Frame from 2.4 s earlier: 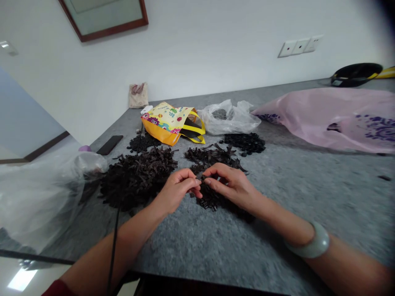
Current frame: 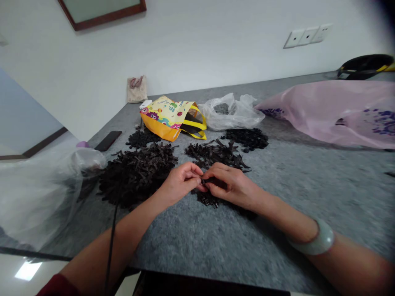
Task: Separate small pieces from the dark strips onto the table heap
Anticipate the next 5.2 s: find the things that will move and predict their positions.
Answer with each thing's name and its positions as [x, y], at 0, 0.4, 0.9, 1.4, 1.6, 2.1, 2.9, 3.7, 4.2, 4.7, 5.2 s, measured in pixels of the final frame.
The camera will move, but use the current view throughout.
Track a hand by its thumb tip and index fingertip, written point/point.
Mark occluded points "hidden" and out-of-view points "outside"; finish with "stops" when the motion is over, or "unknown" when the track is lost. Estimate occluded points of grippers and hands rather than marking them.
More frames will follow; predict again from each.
short dark strip: [207, 181] [206, 180] [207, 182] [210, 180] [209, 178] [202, 178] [208, 179] [206, 177] [201, 175] stops
left hand: [203, 182]/[201, 176] [202, 181]/[200, 173] [204, 181]/[202, 174] [206, 180]/[203, 171] [205, 179]/[201, 173] [199, 182]/[199, 186] [205, 178]/[200, 181] [202, 176]/[193, 177] [198, 174]/[192, 175] [199, 172]/[192, 175] [197, 172]/[196, 173]
right hand: [208, 185]/[202, 184] [204, 186]/[199, 183] [206, 186]/[203, 184] [208, 184]/[204, 180] [207, 182]/[205, 179] [207, 184]/[203, 183] [205, 182]/[203, 180] [207, 181]/[205, 178] [204, 176]/[203, 174] stops

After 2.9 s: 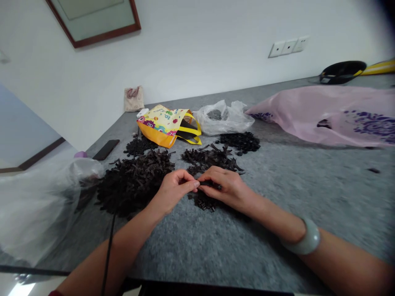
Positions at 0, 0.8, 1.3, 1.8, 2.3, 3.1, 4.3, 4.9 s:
short dark strip: [202, 183] [200, 181] [196, 179] [196, 180] [197, 178] [198, 175] [198, 180] [171, 165]
left hand: [200, 183]/[195, 186] [197, 181]/[188, 182] [193, 178]/[187, 180] [194, 177]/[188, 180] [192, 177]/[192, 178] [195, 177]/[193, 178] [197, 184]/[200, 181] [168, 169]/[173, 164]
right hand: [201, 187]/[198, 185] [201, 186]/[200, 183] [199, 180]/[198, 178] [198, 182]/[197, 180] [197, 180]/[198, 178] [198, 183]/[199, 179] [202, 180]/[206, 186] [222, 154]/[224, 158]

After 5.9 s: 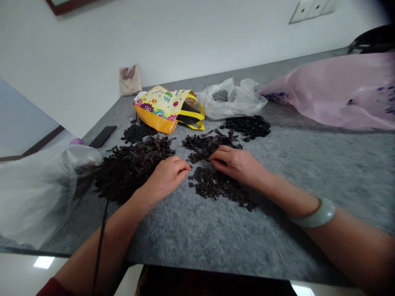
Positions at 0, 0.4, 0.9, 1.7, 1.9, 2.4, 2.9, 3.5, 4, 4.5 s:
short dark strip: hidden [215, 163] [202, 168] [203, 170] [202, 171] [200, 171] [201, 171] [201, 162] [198, 166] [197, 170]
left hand: [185, 170]/[190, 172] [192, 178]/[192, 180] [198, 171]/[196, 167] [199, 175]/[198, 170] [199, 175]/[199, 171] [201, 169]/[199, 170] [199, 171]/[195, 176] [197, 168]/[198, 159] [198, 164]/[195, 167] [196, 171]/[192, 169]

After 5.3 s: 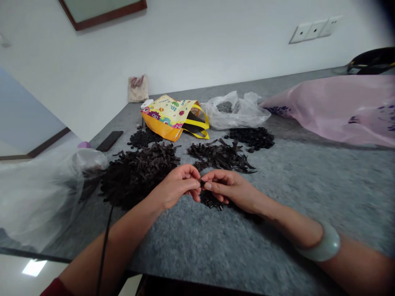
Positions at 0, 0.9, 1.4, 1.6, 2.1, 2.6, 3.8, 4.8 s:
short dark strip: [202, 183] [206, 185] [207, 182] [206, 181] [207, 182] [208, 187] [212, 182] [213, 182]
left hand: [200, 186]/[199, 180] [205, 184]/[205, 179] [205, 182]/[206, 171] [205, 181]/[207, 169] [206, 184]/[208, 174] [205, 187]/[211, 176] [204, 184]/[205, 186] [206, 185]/[210, 188]
right hand: [203, 185]/[200, 185] [208, 190]/[207, 191] [208, 188]/[204, 187] [209, 184]/[205, 182] [210, 185]/[206, 184] [211, 189]/[208, 191] [209, 186]/[206, 186] [210, 179]/[213, 193]

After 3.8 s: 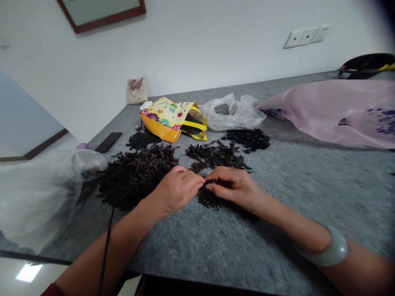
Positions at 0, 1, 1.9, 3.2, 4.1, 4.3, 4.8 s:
right hand: [207, 186]/[203, 186] [207, 179]/[211, 192] [207, 188]/[199, 181] [209, 192]/[204, 185] [210, 182]/[210, 188] [207, 178]/[211, 186] [208, 190]/[203, 187]

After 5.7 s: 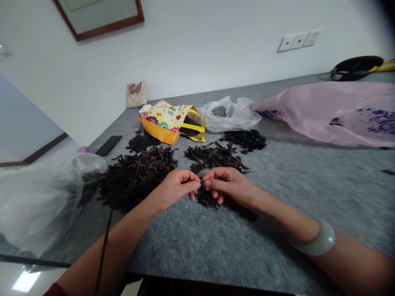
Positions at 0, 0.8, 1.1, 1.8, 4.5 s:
left hand: [200, 184]/[200, 187] [199, 181]/[198, 183] [202, 184]/[198, 188] [199, 186]/[197, 191] [191, 193]/[197, 195]
right hand: [202, 183]/[204, 186] [202, 179]/[204, 183] [205, 182]/[205, 179] [203, 183]/[205, 188] [217, 167]/[214, 169]

